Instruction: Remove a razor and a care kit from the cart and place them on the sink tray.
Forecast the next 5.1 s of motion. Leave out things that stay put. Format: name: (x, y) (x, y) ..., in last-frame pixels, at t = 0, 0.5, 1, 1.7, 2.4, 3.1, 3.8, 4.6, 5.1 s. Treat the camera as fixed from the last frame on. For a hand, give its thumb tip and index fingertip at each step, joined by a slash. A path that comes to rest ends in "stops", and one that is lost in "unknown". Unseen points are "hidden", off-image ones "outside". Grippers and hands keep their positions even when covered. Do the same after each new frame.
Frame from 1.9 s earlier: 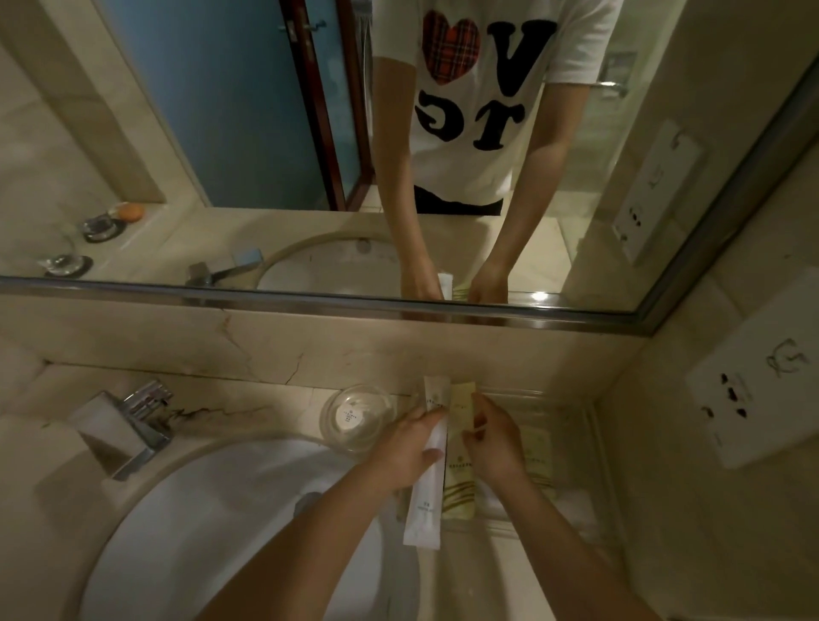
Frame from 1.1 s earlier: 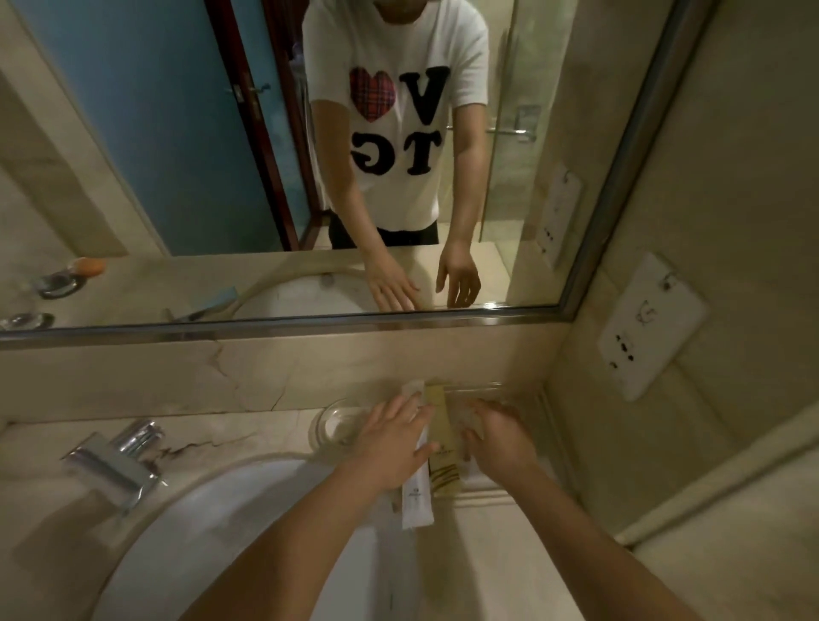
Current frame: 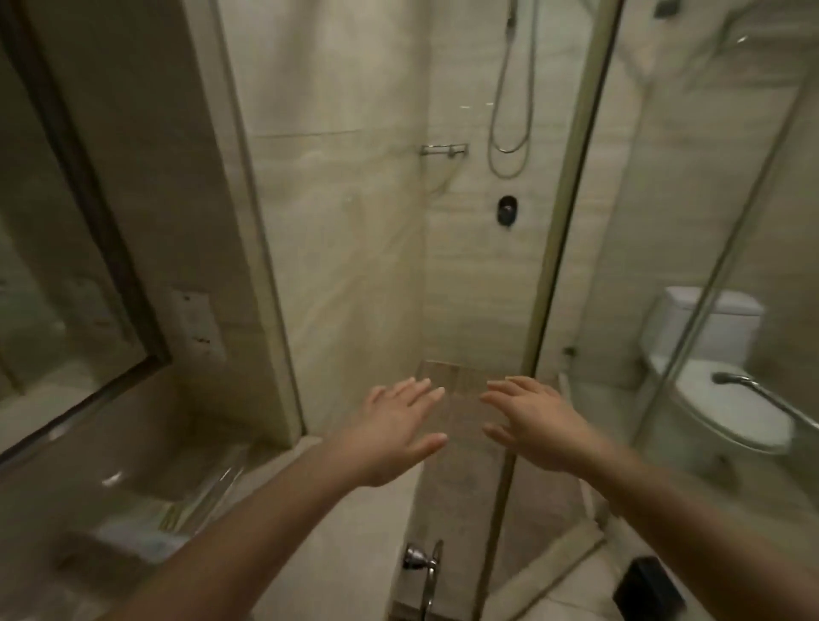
left hand: (447, 430)/(445, 380) outside unknown
right hand: (475, 419)/(470, 384) outside unknown

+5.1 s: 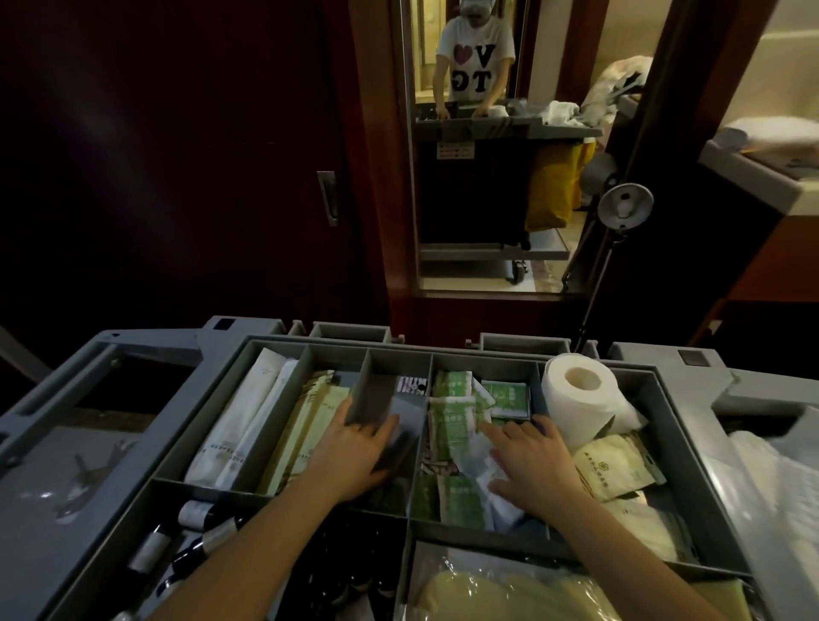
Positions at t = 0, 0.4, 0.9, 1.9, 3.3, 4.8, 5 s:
translucent packet with blue razor: (403, 423) (401, 423) (391, 392) outside hidden hidden hidden
translucent care kit with pink file: (488, 478) (488, 473) (484, 451) outside hidden hidden hidden
left hand: (395, 462)/(398, 404) (395, 453)/(385, 383) (387, 429)/(374, 410) outside unknown
right hand: (481, 473)/(478, 415) (485, 469)/(479, 400) (495, 446)/(485, 407) outside unknown

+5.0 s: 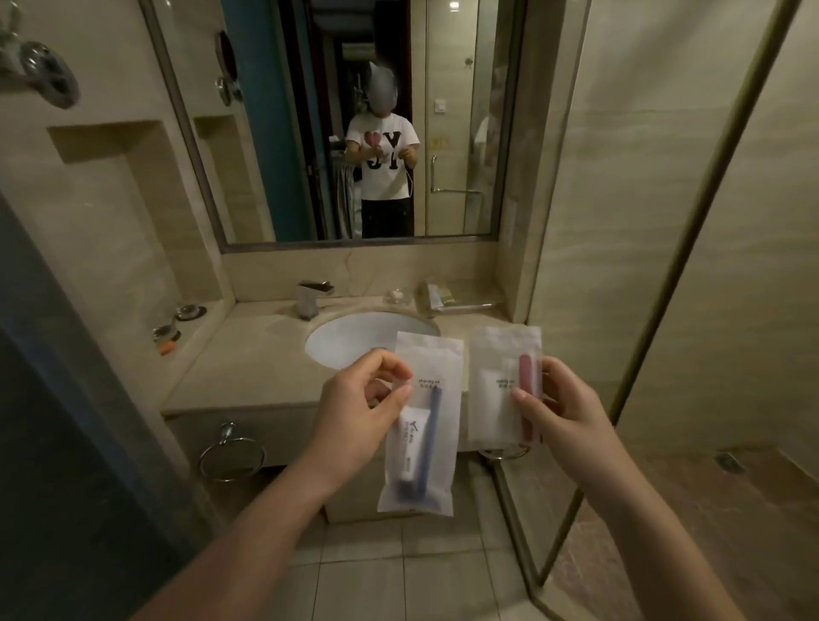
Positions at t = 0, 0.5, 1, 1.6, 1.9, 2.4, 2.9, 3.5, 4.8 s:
translucent packet with blue razor: (424, 423) (417, 312) (422, 276) (447, 286) (452, 290) (455, 300) stops
translucent care kit with pink file: (504, 384) (469, 295) (461, 251) (473, 271) (477, 276) (475, 288) (473, 297) stops
left hand: (414, 386)/(415, 380) (409, 282)/(411, 277) (413, 252)/(419, 248) (439, 268)/(446, 263) (445, 273)/(451, 271) (452, 285)/(453, 288) (459, 295)/(450, 299) (462, 283)/(457, 276) (526, 268)/(554, 264)
right hand: (508, 384)/(506, 361) (474, 299)/(470, 289) (468, 259)/(464, 245) (476, 266)/(475, 262) (480, 268)/(482, 265) (479, 280)/(480, 274) (476, 293)/(477, 289) (473, 284)/(478, 285) (536, 283)/(561, 267)

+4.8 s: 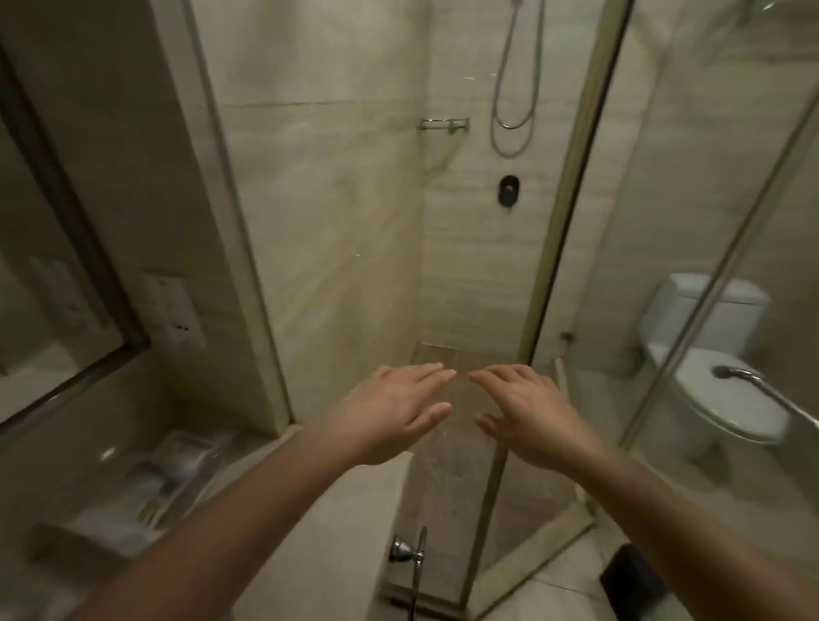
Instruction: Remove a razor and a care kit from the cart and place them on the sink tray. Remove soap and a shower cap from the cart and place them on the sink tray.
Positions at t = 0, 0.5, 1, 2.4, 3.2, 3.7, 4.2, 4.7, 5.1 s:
left hand: (453, 402)/(461, 362) outside unknown
right hand: (465, 409)/(461, 360) outside unknown

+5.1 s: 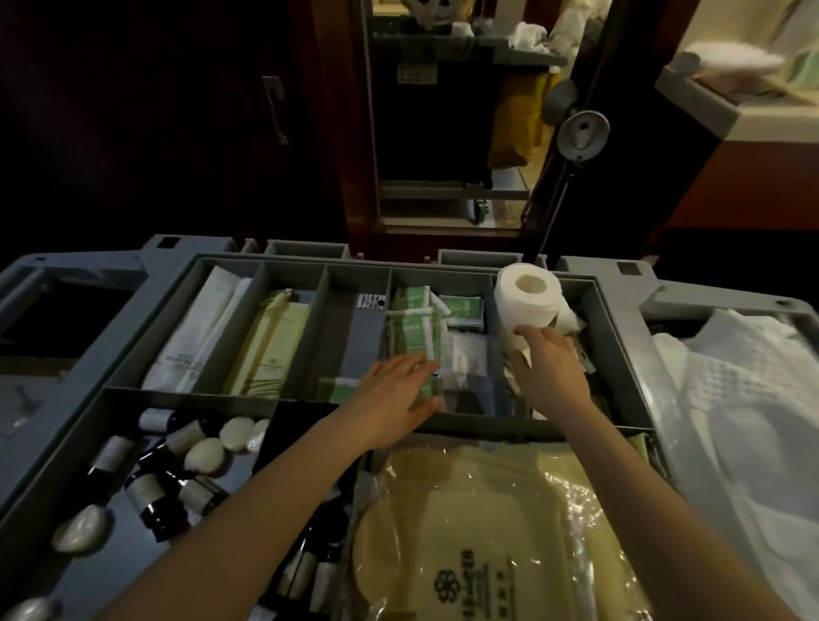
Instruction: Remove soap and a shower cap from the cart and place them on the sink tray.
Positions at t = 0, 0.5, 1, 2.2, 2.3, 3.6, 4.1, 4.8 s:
small yellow shower cap packet: (573, 356) (538, 362) (520, 338) (228, 465) (229, 467) (157, 504) outside hidden
small round wrapped soap: hidden hidden hidden (176, 566) (167, 559) (51, 576) outside hidden
left hand: (442, 397)/(440, 353) (443, 396)/(438, 356) (483, 397)/(476, 320) (183, 575)/(199, 530) (166, 565)/(187, 519) (85, 577)/(58, 553) outside unknown
right hand: (513, 350)/(518, 328) (534, 371)/(553, 331) (516, 325)/(519, 307) (226, 444)/(226, 422) (229, 446)/(227, 424) (162, 481)/(150, 468) outside unknown

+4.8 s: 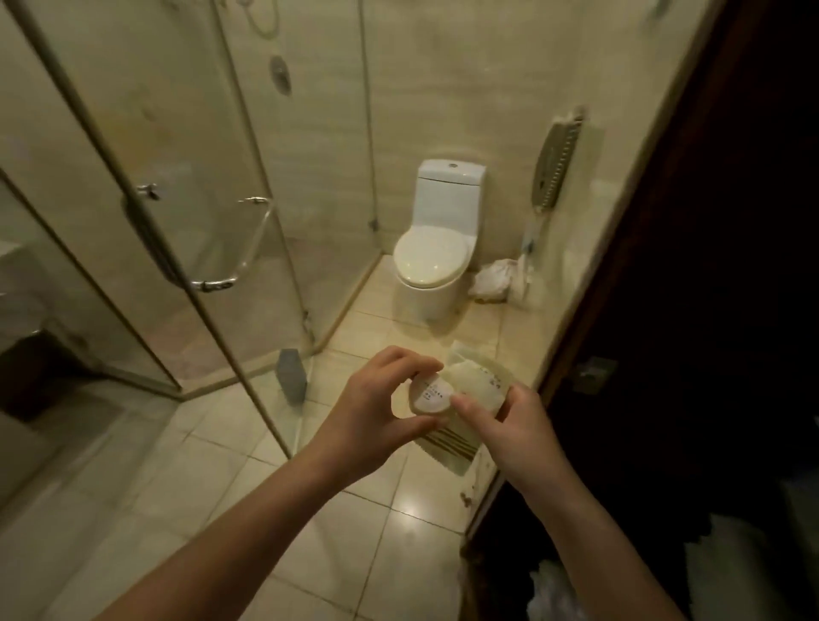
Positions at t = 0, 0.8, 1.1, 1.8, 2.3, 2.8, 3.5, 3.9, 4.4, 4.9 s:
small yellow shower cap packet: (466, 403) outside outside outside outside outside outside outside outside outside
small round wrapped soap: (431, 393) outside outside outside outside outside outside outside outside outside
left hand: (451, 417)/(446, 366) outside outside outside outside outside outside outside outside outside
right hand: (450, 391)/(452, 373) outside outside outside outside outside outside outside outside outside

